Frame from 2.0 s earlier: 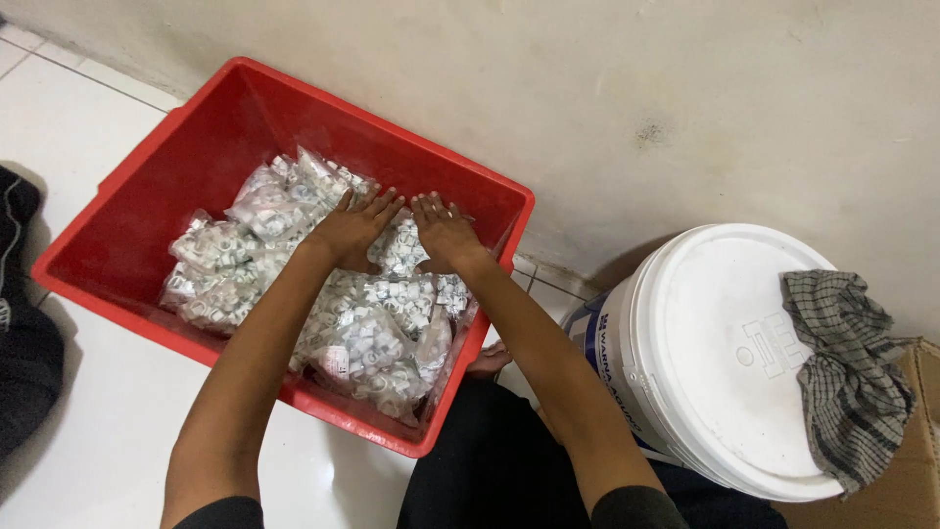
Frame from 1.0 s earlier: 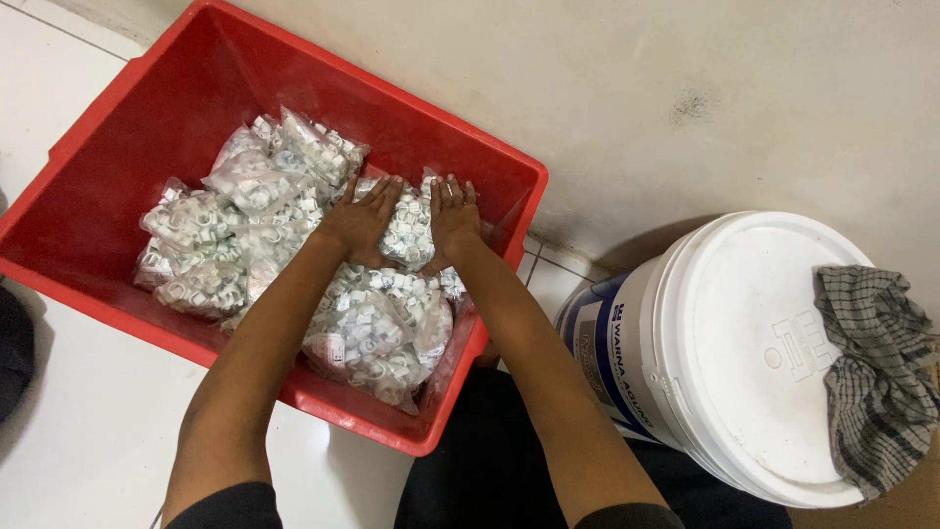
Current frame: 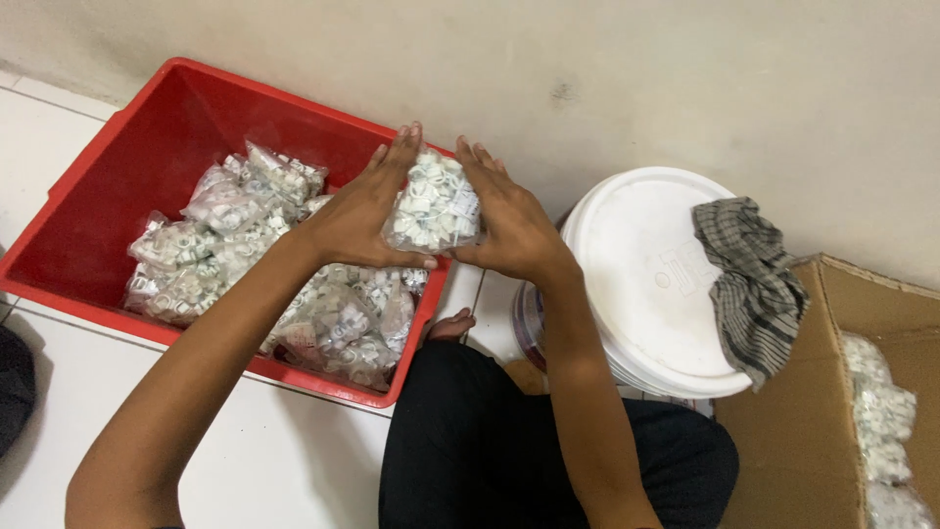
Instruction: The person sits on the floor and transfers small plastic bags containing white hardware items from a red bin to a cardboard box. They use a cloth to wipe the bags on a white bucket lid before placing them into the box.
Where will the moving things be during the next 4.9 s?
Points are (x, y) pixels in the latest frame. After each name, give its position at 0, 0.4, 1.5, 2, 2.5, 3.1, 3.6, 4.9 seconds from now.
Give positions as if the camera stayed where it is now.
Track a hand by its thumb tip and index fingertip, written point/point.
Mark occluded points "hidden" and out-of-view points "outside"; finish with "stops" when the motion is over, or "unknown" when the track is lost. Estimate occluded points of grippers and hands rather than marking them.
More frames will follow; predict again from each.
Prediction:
clear plastic bag of white clips: (435, 203) (671, 284) (701, 306) (699, 298) stops
gray checkered cloth: (754, 282) (754, 282) (732, 294) (740, 298) (735, 295) (737, 295) (733, 297) (726, 291)
left hand: (438, 272)/(425, 139) (664, 351)/(677, 220) (709, 358)/(707, 244) (713, 356)/(712, 237) (709, 355)/(710, 238) stops
right hand: (452, 256)/(461, 150) (669, 344)/(713, 236) (726, 291)/(725, 255) (745, 284)/(743, 247) (731, 299)/(750, 252) (737, 291)/(734, 254) (732, 293)/(732, 257) (712, 313)/(711, 269)

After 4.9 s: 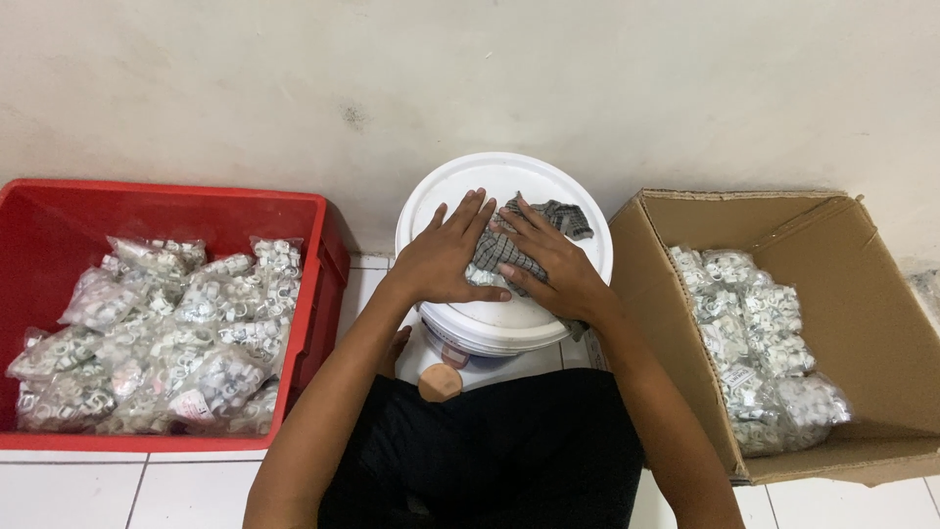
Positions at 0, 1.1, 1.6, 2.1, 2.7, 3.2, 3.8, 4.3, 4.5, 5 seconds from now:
right hand: (499, 267)/(491, 229) (503, 249)/(504, 212) (508, 240)/(510, 207) (504, 248)/(501, 213) (504, 246)/(503, 212) (497, 271)/(486, 237) (497, 267)/(489, 231) (496, 278)/(482, 244) (505, 247)/(504, 212) (505, 252)/(502, 214)

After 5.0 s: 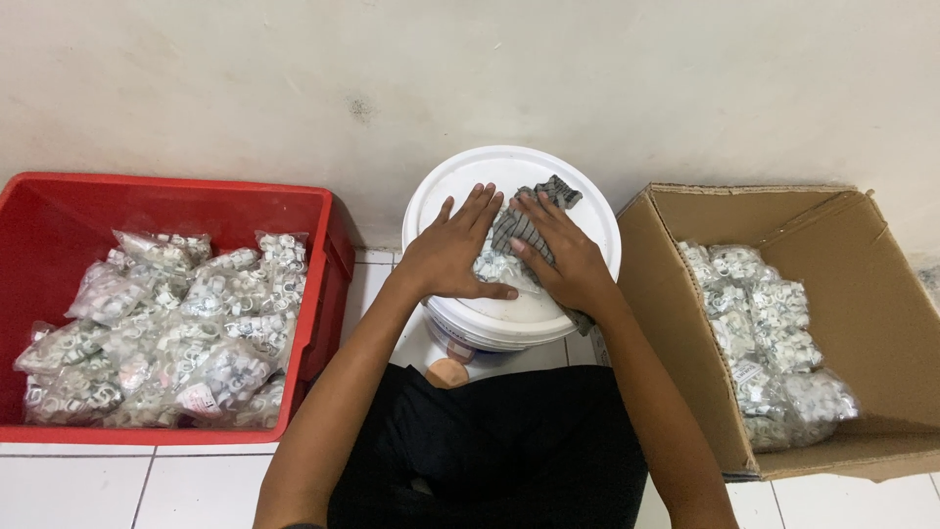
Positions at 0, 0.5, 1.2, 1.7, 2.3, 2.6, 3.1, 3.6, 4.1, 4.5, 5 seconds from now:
right hand: (513, 244)/(511, 207) (505, 268)/(493, 233) (508, 251)/(503, 213) (507, 264)/(497, 229) (507, 257)/(501, 219) (506, 262)/(499, 226) (514, 243)/(511, 206) (514, 246)/(513, 209) (506, 270)/(495, 236) (508, 266)/(497, 232) (513, 250)/(508, 215)

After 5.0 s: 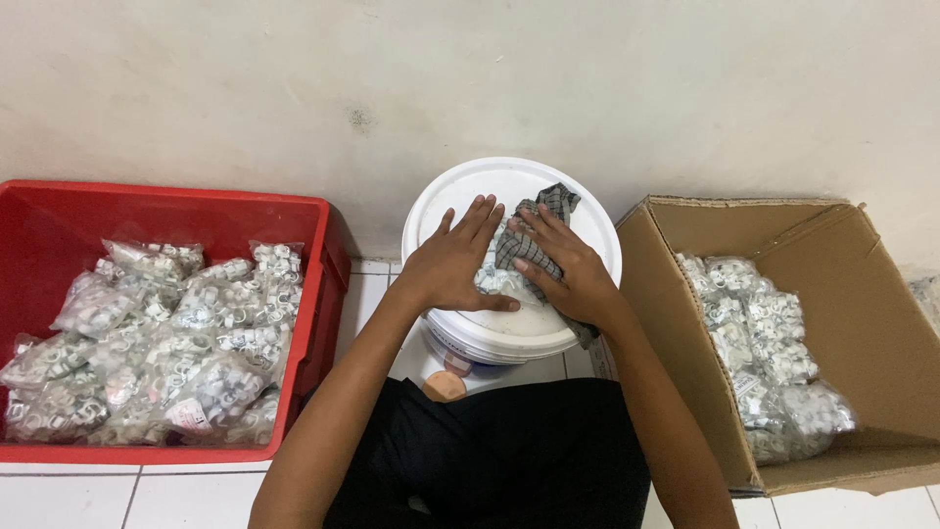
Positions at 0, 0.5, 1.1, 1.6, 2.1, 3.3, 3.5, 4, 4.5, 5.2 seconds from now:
gray checkered cloth: (539, 247) (544, 244) (542, 244) (543, 247) (537, 249) (541, 247) (543, 247) (545, 246) (542, 243) (561, 238)
right hand: (516, 264)/(510, 228) (521, 256)/(520, 220) (516, 255)/(516, 217) (522, 255)/(522, 221) (512, 276)/(508, 236) (517, 262)/(513, 224) (516, 265)/(512, 227) (521, 259)/(520, 220) (521, 253)/(522, 215) (536, 230)/(553, 204)

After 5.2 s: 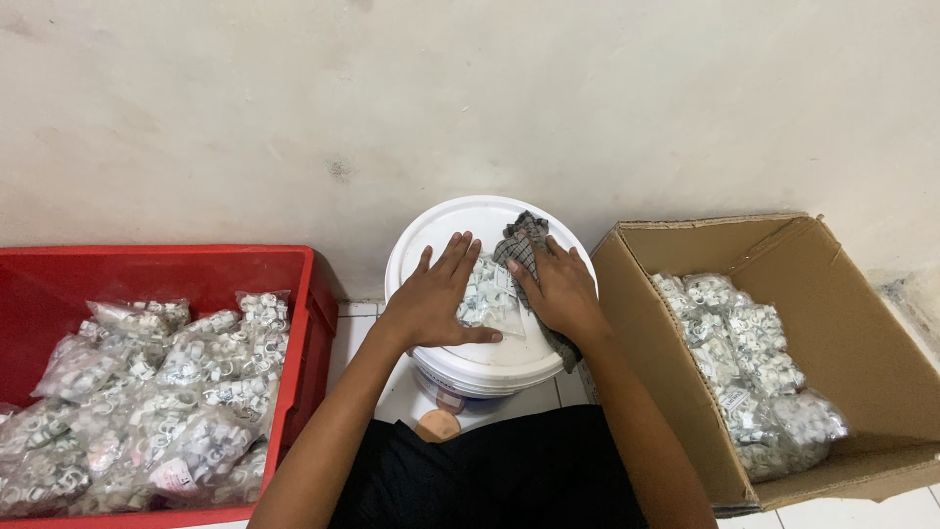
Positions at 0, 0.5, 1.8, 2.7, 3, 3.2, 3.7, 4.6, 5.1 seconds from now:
clear plastic bag of white clips: (488, 294) (487, 296) (483, 279) (484, 273) (489, 273) (477, 281) (480, 278) (485, 285) (485, 277)
gray checkered cloth: (533, 269) (522, 240) stops
left hand: (502, 341)/(480, 247) (502, 340)/(479, 243) (490, 268)/(477, 253) (471, 277)/(447, 227) (476, 282)/(461, 232) (487, 285)/(482, 260) (488, 283)/(477, 267) (484, 277)/(479, 281) (489, 279)/(484, 267)
right hand: (510, 263)/(526, 237) (484, 273)/(496, 237) (498, 256)/(504, 287) (496, 280)/(502, 263) (497, 284)/(501, 259) (495, 276)/(497, 274) (491, 296)/(496, 271) (500, 283)/(496, 262) (495, 287)/(489, 262)

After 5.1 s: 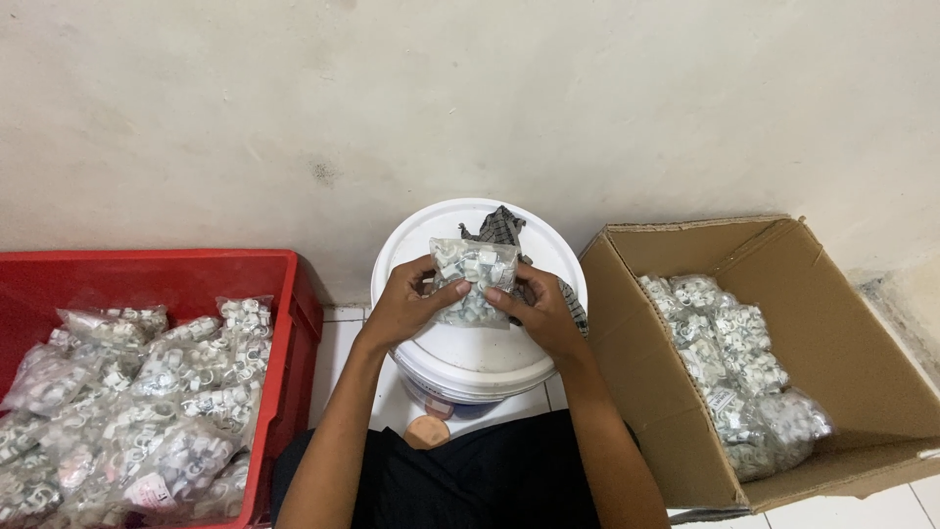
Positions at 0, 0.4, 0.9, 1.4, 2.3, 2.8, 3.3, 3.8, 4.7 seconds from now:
left hand: (477, 285)/(472, 272) (477, 285)/(461, 287) (480, 285)/(469, 278) (471, 275)/(471, 272) (424, 284)/(417, 212) (454, 276)/(448, 275) (472, 292)/(455, 290) (476, 295)/(459, 287) (441, 266)/(446, 294)
right hand: (483, 292)/(477, 267) (487, 278)/(471, 288) (489, 282)/(486, 273) (478, 290)/(485, 283) (513, 266)/(527, 244) (481, 297)/(492, 264) (496, 273)/(492, 281) (471, 296)/(480, 280) (482, 283)/(485, 275)

